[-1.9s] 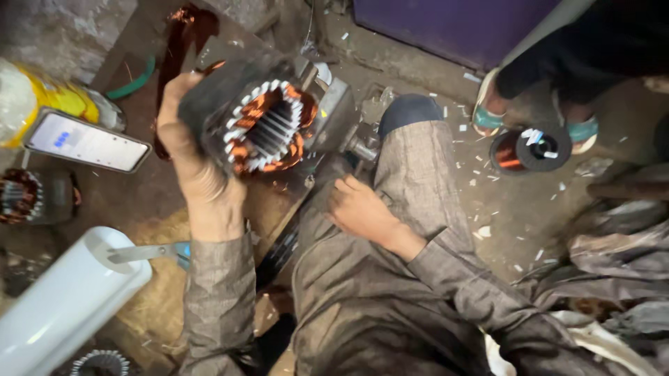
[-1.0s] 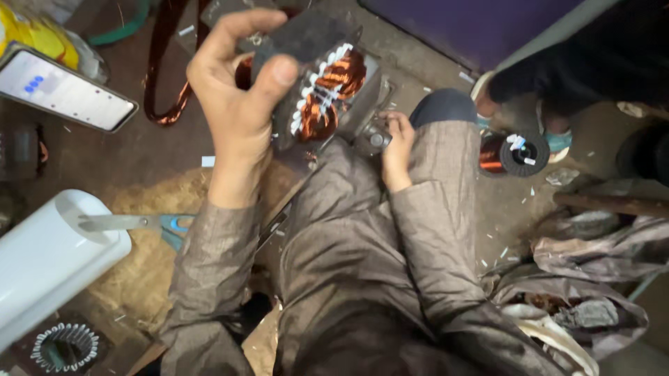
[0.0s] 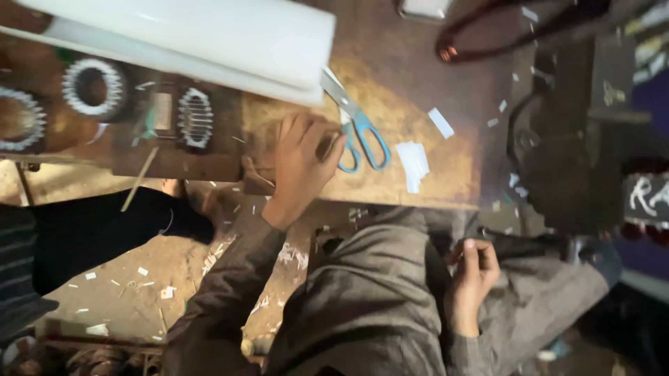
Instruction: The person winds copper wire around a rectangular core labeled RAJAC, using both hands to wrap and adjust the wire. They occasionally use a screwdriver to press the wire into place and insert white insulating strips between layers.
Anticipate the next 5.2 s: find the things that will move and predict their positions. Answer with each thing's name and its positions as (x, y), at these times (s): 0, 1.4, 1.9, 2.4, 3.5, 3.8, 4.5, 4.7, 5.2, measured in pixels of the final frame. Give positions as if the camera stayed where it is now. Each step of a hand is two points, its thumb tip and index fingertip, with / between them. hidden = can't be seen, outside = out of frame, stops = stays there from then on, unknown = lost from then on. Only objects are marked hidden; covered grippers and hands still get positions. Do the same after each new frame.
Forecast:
motor stator core labeled RAJAC: (646, 196) (646, 196) (646, 196) (631, 180) (533, 158) (544, 149) (567, 164) (582, 169) (576, 151)
green-handled screwdriver: hidden hidden (474, 306) (591, 325) (649, 312) (664, 276) (596, 327) (582, 332) (616, 276)
left hand: (344, 140)/(337, 131) (46, 1)/outside (461, 316)/(468, 297) (553, 218)/(624, 131) (517, 161)/(541, 103) (529, 161)/(563, 92) (530, 197)/(569, 108) (529, 210)/(582, 101) (555, 185)/(568, 102)
right hand: (470, 240)/(463, 246) (415, 198)/(413, 203) (476, 309)/(494, 278) (575, 371)/(609, 358) (639, 330)/(666, 313) (648, 308)/outside outside/(612, 360) outside/(592, 358) (597, 318)/(624, 298)

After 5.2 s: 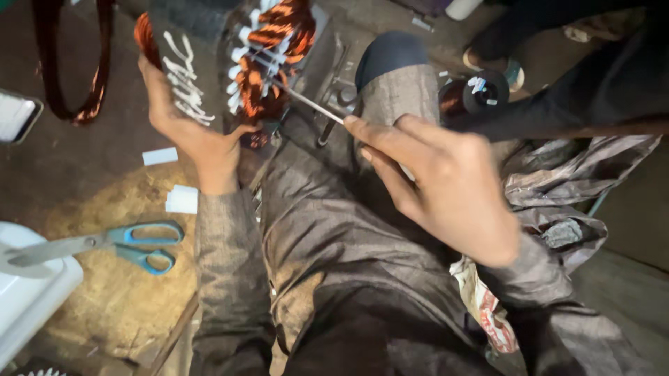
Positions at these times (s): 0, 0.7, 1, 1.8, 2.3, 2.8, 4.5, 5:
motor stator core labeled RAJAC: (222, 61) (226, 68) (227, 58) (231, 73) (210, 78) (248, 45) stops
green-handled screwdriver: (340, 120) (363, 147) (357, 143) (402, 134) (366, 99) (418, 194) hidden hidden
left hand: (256, 96)/(158, 44) (307, 92)/(204, 63) (284, 83)/(267, 62) (277, 107)/(188, 34) (257, 116)/(169, 68) (177, 195)/(159, 200) outside outside
right hand: (375, 159)/(362, 128) (382, 175)/(379, 151) (377, 168)/(377, 150) (432, 162)/(433, 140) (356, 108)/(360, 89) (449, 209)/(445, 192) unknown

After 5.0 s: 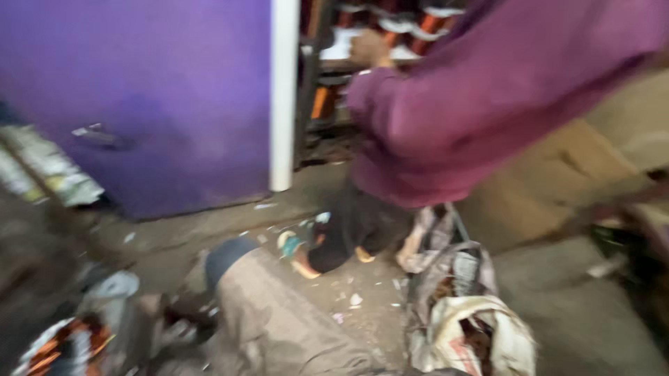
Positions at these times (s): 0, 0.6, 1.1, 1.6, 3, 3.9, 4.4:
left hand: (104, 267)/(92, 262) outside outside outside outside outside outside

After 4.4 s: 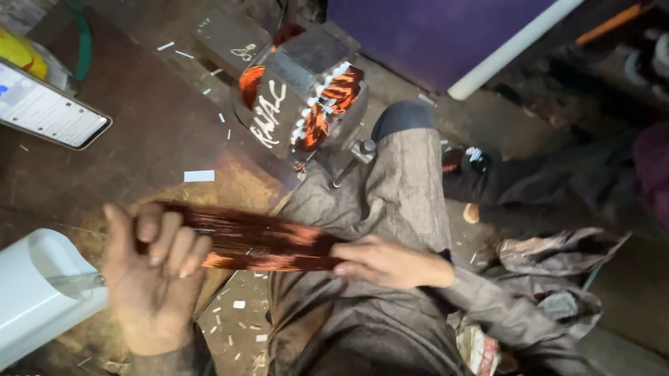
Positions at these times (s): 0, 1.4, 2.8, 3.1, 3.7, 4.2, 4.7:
bundle of copper wire coils: (251, 240) (217, 161) (226, 172) stops
single copper wire loop: hidden (252, 194) (378, 254) (366, 255) (387, 245) (383, 241) (383, 232)
left hand: (118, 223)/(156, 247) (249, 195)/(250, 162) (302, 260)/(296, 284) (286, 257)/(280, 280) (314, 258)/(311, 281) (305, 265)/(302, 288) (311, 262)/(311, 288)
right hand: (334, 274)/(343, 268) (269, 201)/(273, 195) (466, 205)/(455, 225) (542, 199)/(548, 221) (520, 243)/(520, 249) (425, 241)/(449, 221) (471, 218)/(446, 209)

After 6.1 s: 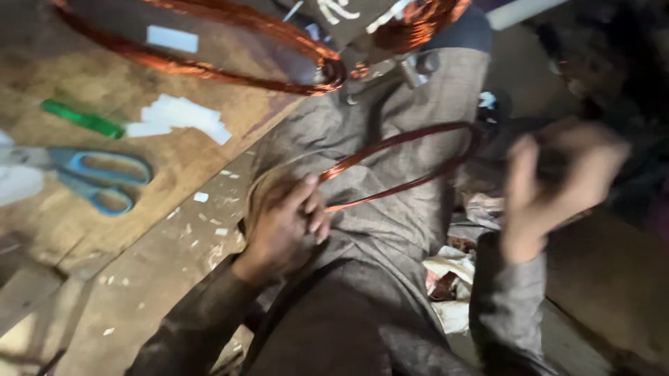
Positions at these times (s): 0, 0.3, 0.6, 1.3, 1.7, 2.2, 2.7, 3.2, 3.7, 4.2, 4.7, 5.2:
single copper wire loop: (397, 167) (375, 166) (417, 190) (367, 230) (438, 45) (406, 47) (402, 56) (398, 56) (455, 98) stops
white insulating strip: hidden hidden hidden hidden hidden hidden hidden hidden hidden (215, 133) (305, 144) (357, 197)
left hand: (308, 178)/(305, 205) (287, 151)/(276, 185) (341, 204)/(346, 211) (286, 83)/(279, 76) outside outside outside outside outside (207, 140)/(193, 124) (300, 145)/(305, 143) (341, 204)/(328, 176)
right hand: (517, 146)/(547, 138) (407, 199)/(418, 188) (361, 233)/(340, 223) (392, 249)/(390, 228) (443, 94)/(461, 83) (430, 5)/outside (428, 12)/(452, 5) (429, 11)/(445, 2) (255, 166)/(242, 140) (264, 159)/(245, 142) (317, 155)/(316, 136) (348, 201)/(357, 179)

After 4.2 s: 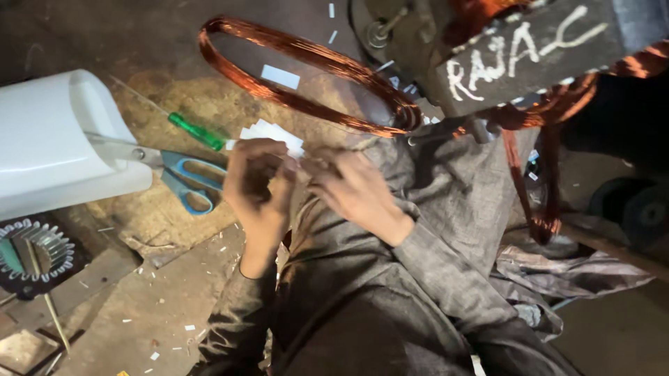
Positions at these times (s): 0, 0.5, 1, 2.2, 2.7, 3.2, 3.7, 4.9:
single copper wire loop: (533, 172) (533, 172) (533, 172) (533, 172) (533, 172) (556, 152) (534, 126) (513, 122)
white insulating strip: (295, 157) (370, 178) (425, 235) (524, 63) (487, 53) hidden hidden hidden
left hand: (290, 163)/(282, 148) (364, 178)/(368, 176) (412, 239)/(405, 212) outside outside outside outside (422, 4)/outside
right hand: (328, 184)/(316, 167) (380, 189)/(384, 172) (414, 237)/(427, 219) (517, 88)/(536, 76) (500, 66)/(517, 69) (457, 156)/(502, 106) (493, 151)/(524, 132) (491, 100)/(502, 90)

